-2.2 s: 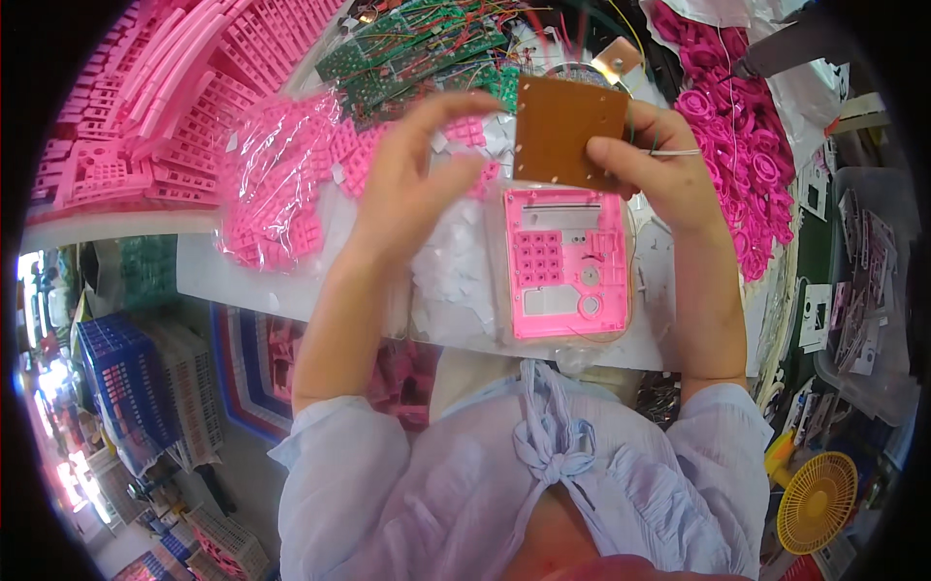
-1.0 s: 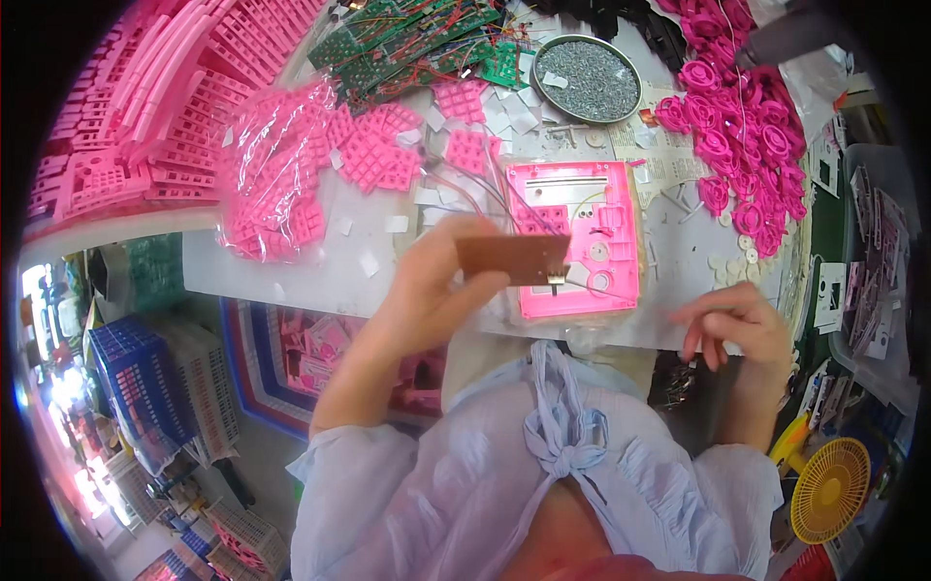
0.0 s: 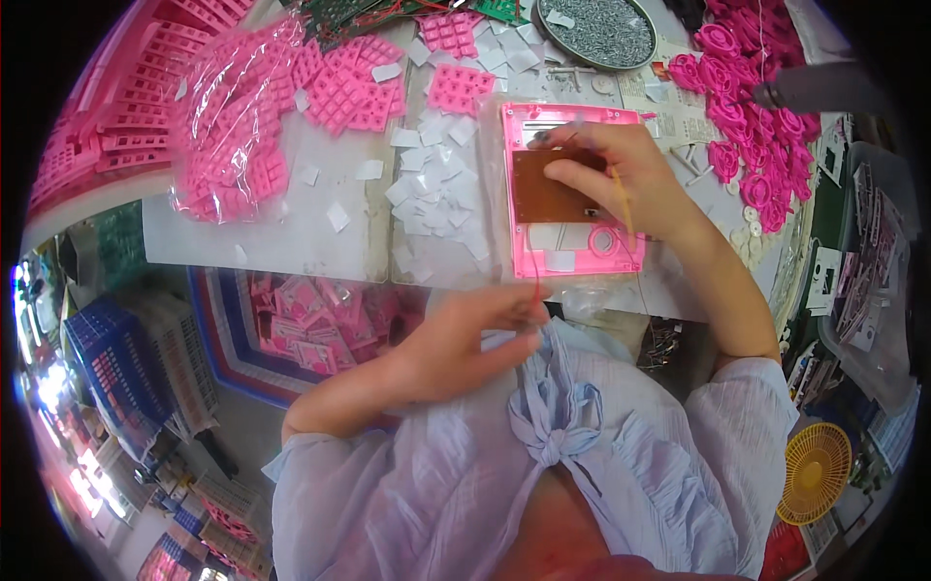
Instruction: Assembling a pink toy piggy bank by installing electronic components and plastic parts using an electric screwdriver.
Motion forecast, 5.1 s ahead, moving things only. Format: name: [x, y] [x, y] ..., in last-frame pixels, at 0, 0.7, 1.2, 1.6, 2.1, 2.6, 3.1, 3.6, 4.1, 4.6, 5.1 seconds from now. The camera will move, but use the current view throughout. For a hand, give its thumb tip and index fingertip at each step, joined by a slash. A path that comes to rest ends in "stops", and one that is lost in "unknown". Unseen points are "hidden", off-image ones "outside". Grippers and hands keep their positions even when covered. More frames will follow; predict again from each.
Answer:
gray electric screwdriver: [822, 90] [822, 90] [822, 90] [822, 90] [809, 77] [779, 50] [839, 226] [838, 184] [836, 183] [803, 178] [737, 134]
left hand: [530, 338]/[548, 295] [535, 275]/[539, 213] [535, 285]/[541, 212] [533, 287]/[535, 219] [608, 40]/[596, 32] [605, 5]/[585, 0] [605, 199]/[605, 191] [620, 51]/[602, 38] [605, 17]/[593, 10] [597, 87]/[577, 77] [541, 236]/[531, 230]
right hand: [554, 169]/[542, 140] [588, 197]/[600, 134] [572, 261]/[564, 190] [562, 250]/[554, 187] [838, 68]/[799, 17] [742, 14]/outside [810, 247]/[812, 164] [790, 170]/[797, 109] [784, 162]/[788, 109] [716, 161]/[720, 105] [603, 134]/[617, 109]

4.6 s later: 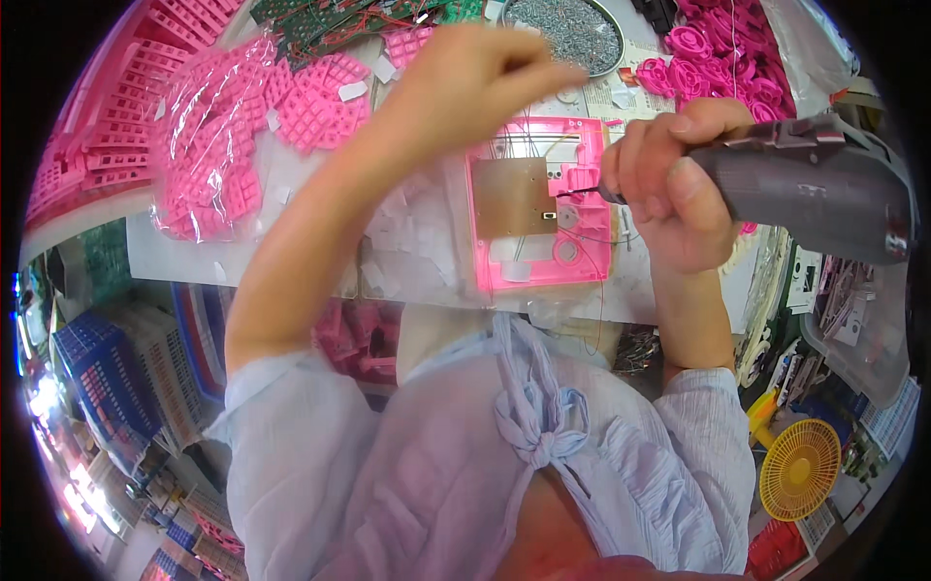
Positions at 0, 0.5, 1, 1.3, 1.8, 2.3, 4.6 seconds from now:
gray electric screwdriver: [771, 182] [703, 139] [753, 216] [752, 244] [716, 229] [697, 242] [669, 101]
left hand: [559, 98]/[539, 88] [507, 249]/[495, 243] [510, 237]/[512, 231] [526, 236]/[525, 231] [534, 25]/[529, 22] [554, 29]/[551, 29] [501, 261]/[497, 242]
right hand: [673, 169]/[678, 111] [558, 147]/[573, 121] [666, 226]/[645, 146] [647, 272]/[643, 184] [565, 240]/[578, 188] [528, 246]/[551, 201] [493, 137]/[495, 113]

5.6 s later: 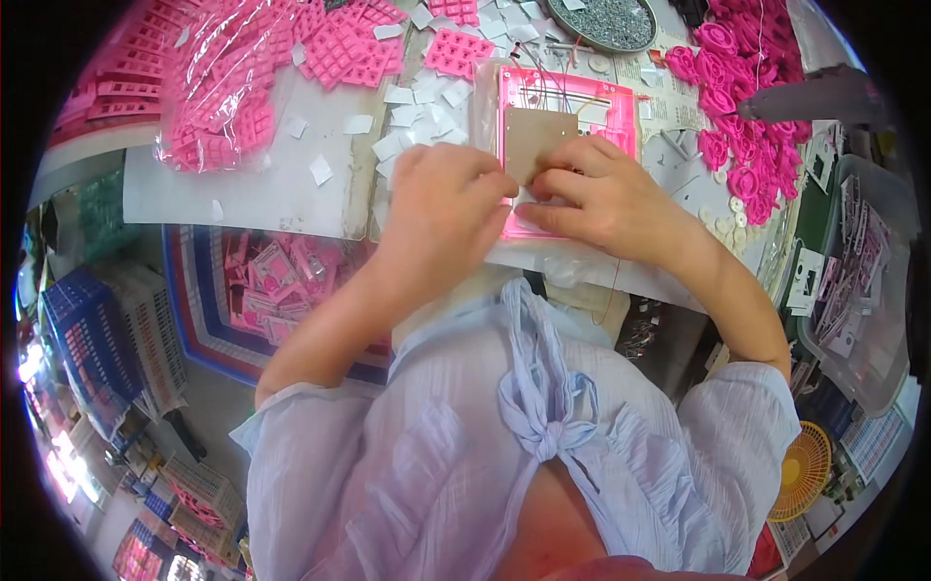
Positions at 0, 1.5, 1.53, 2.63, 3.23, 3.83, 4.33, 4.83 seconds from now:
small wired switch board: hidden [539, 176] [539, 177] [532, 177] [545, 184] [530, 192] [529, 197] [528, 202]
left hand: [489, 205]/[503, 180] [517, 178]/[517, 172] [517, 179]/[517, 172] [513, 181]/[513, 172] [528, 189]/[534, 180] [528, 180]/[531, 170] [522, 197]/[523, 179] [470, 104]/[448, 75]
right hand: [563, 225]/[537, 208] [546, 173]/[547, 162] [546, 175]/[547, 163] [546, 170]/[551, 154] [556, 196]/[558, 176] [547, 214]/[549, 193] [550, 217]/[548, 199] [566, 247]/[547, 217]

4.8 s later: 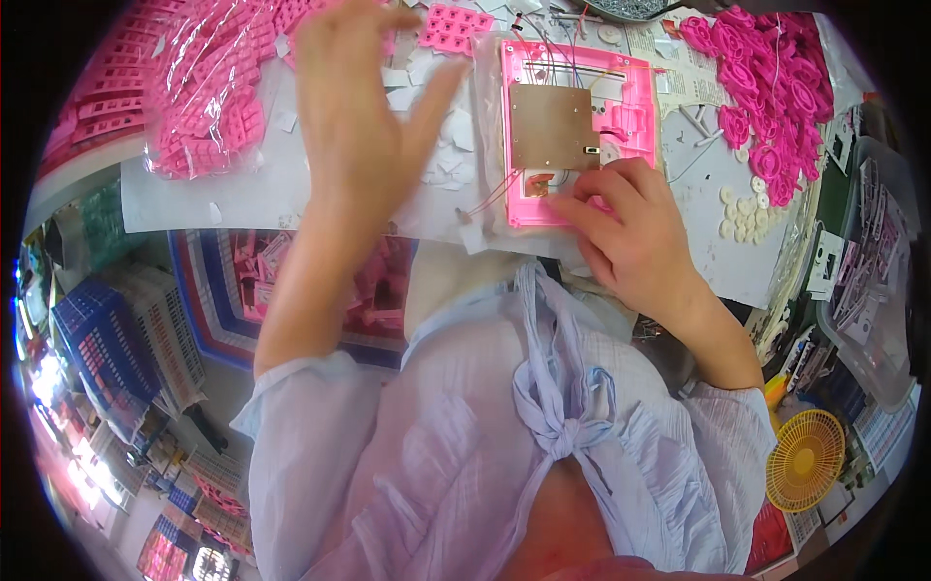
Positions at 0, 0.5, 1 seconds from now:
left hand: [468, 82]/[440, 52] [486, 144]/[481, 141] [531, 150]/[531, 130]
right hand: [581, 231]/[560, 200] [549, 226]/[535, 177] [563, 223]/[545, 182]

